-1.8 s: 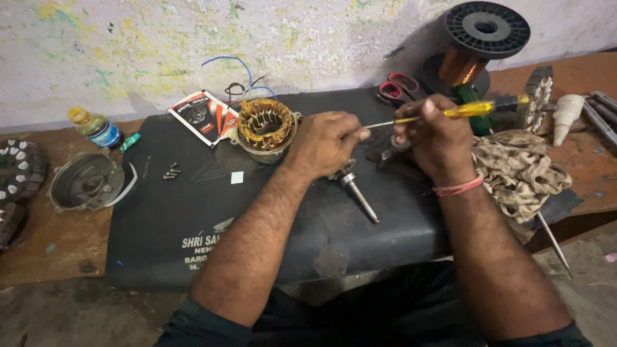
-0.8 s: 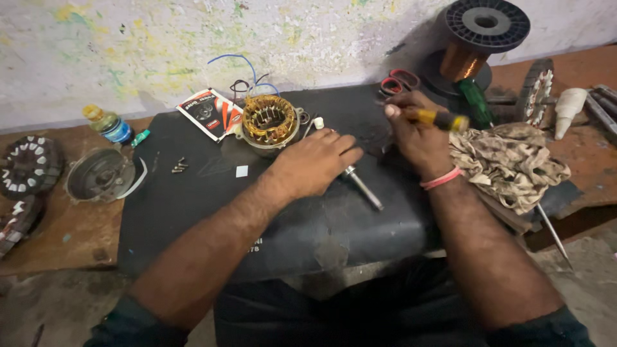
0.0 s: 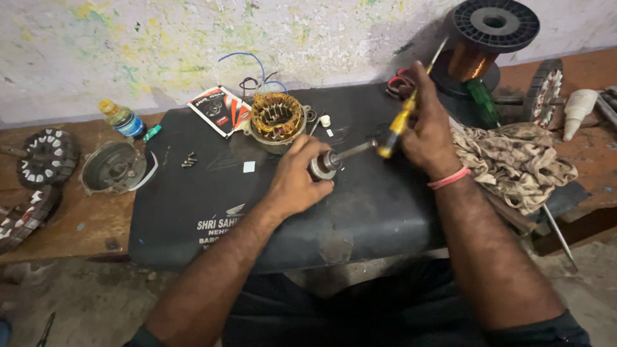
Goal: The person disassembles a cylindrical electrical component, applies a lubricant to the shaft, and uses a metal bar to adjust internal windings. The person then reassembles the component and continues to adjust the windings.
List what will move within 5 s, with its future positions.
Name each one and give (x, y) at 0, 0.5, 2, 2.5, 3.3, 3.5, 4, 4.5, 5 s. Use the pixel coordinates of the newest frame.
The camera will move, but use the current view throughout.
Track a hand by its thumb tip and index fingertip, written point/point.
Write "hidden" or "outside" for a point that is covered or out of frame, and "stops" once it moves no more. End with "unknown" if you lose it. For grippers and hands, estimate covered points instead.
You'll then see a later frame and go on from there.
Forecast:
yellow-handled screwdriver: (409, 106) (417, 121) (409, 156) (409, 159) (406, 133) (411, 151) (406, 168) (407, 161) (387, 168)
metal motor rotor with shaft: (326, 164) (319, 162) (323, 176) (321, 174) (327, 175) (324, 174) (324, 175) (321, 171) (326, 176)
left hand: (329, 183)/(329, 152) (327, 184)/(319, 150) (341, 191)/(334, 168) (342, 190)/(334, 166) (338, 187)/(330, 170) (339, 184)/(333, 168) (338, 186)/(331, 171) (340, 178)/(345, 161) (339, 170)/(340, 167)
right hand: (408, 124)/(418, 65) (412, 107)/(406, 98) (389, 172)/(366, 156) (385, 176)/(364, 157) (386, 161)/(364, 158) (377, 177)/(357, 159) (380, 185)/(356, 158) (380, 178)/(361, 162) (402, 177)/(380, 158)

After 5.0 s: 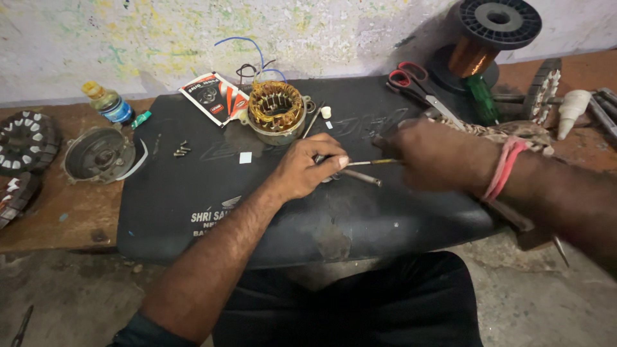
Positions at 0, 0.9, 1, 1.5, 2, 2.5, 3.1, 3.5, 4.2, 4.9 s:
yellow-handled screwdriver: (393, 161) (411, 172) (411, 174) (407, 175) (405, 177) (401, 182) (399, 186) (381, 174) (404, 187) (404, 187)
left hand: (345, 162)/(345, 159) (350, 185)/(344, 163) (347, 186)/(339, 165) (339, 179)/(338, 162) (340, 180)/(338, 166) (340, 181)/(339, 168) (339, 183)/(337, 168) (342, 175)/(335, 157) (342, 173)/(337, 152) (336, 172)/(337, 149)
right hand: (409, 170)/(387, 151) (429, 178)/(421, 171) (430, 178)/(425, 173) (423, 192)/(409, 176) (433, 196)/(417, 177) (432, 203)/(416, 177) (441, 208)/(407, 181) (405, 191)/(400, 174) (334, 193)/(343, 168) (333, 176)/(343, 158)

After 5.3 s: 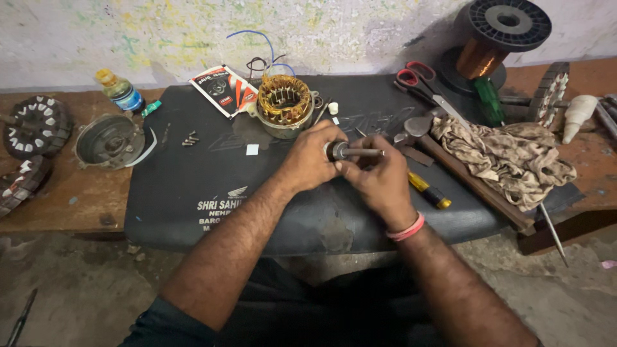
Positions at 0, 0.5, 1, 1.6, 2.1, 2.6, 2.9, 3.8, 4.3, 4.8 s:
metal motor rotor with shaft: (336, 150) (336, 151) (335, 151) (331, 149) (345, 131) stops
red, black and white grease pouch: (225, 91) (225, 91) (225, 91) (225, 91) (225, 91) (225, 91) (229, 88) (232, 89) (224, 85) (260, 133)
left hand: (342, 163)/(344, 142) (348, 165)/(343, 143) (351, 169)/(341, 143) (356, 168)/(347, 132) (236, 119)/(235, 80) (240, 122)/(223, 59) (206, 97)/(212, 79) (239, 110)/(238, 85) (204, 108)/(206, 100) (213, 88)/(220, 78)
right hand: (340, 165)/(351, 151) (345, 165)/(352, 153) (420, 145)/(431, 132) (390, 162)/(398, 151) (379, 170)/(385, 154) (381, 169)/(386, 158) (383, 169)/(388, 160) (385, 169)/(388, 162) (386, 168)/(389, 162) (371, 168)/(383, 149)

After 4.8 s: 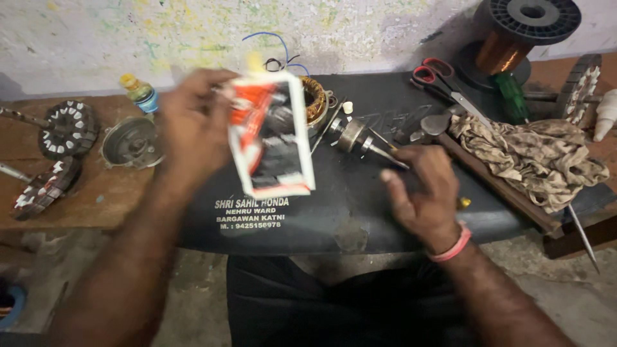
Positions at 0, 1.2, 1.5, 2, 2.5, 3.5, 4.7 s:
metal motor rotor with shaft: (352, 135) (352, 135) (352, 135) (352, 135) (352, 135) hidden (369, 140)
red, black and white grease pouch: (270, 135) (339, 182) (340, 187) (337, 191) (338, 196) (325, 189) (206, 99)
left hand: (228, 92)/(235, 82) (337, 152)/(342, 143) (340, 156)/(346, 146) (338, 157)/(346, 147) (339, 160)/(346, 155) (326, 152)/(334, 143) (342, 147)/(372, 115)
right hand: (383, 169)/(396, 151) (347, 160)/(353, 137) (348, 162)/(357, 130) (348, 161)/(354, 120) (348, 167)/(351, 125) (356, 153)/(377, 106) (412, 119)/(431, 96)

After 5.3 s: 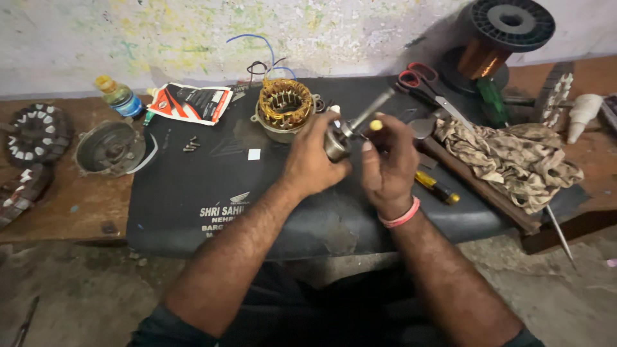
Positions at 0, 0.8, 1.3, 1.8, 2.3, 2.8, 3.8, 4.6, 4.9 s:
right hand: (372, 141)/(383, 115) (371, 158)/(352, 122) (359, 168)/(360, 110) (373, 173)/(351, 125) (359, 170)/(362, 112) (369, 177)/(351, 123) (363, 177)/(353, 122) (365, 172)/(360, 121) (368, 175)/(358, 129)

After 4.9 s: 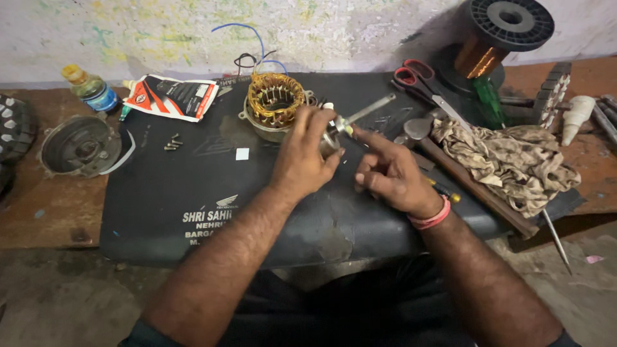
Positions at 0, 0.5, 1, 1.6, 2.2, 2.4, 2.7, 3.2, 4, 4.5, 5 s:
left hand: (341, 153)/(333, 115) (335, 157)/(335, 117) (340, 159)/(334, 117) (336, 155)/(331, 113) (333, 159)/(333, 116) (334, 160)/(338, 118) (339, 149)/(325, 104) (337, 161)/(331, 121) (342, 153)/(327, 104) (345, 164)/(330, 101) (344, 159)/(325, 93)
right hand: (363, 180)/(352, 132) (377, 160)/(369, 114) (356, 161)/(354, 115) (350, 170)/(357, 108) (376, 165)/(377, 104) (351, 174)/(361, 114) (370, 174)/(369, 112) (351, 175)/(348, 114) (349, 190)/(349, 126) (358, 173)/(362, 121) (361, 162)/(363, 122)

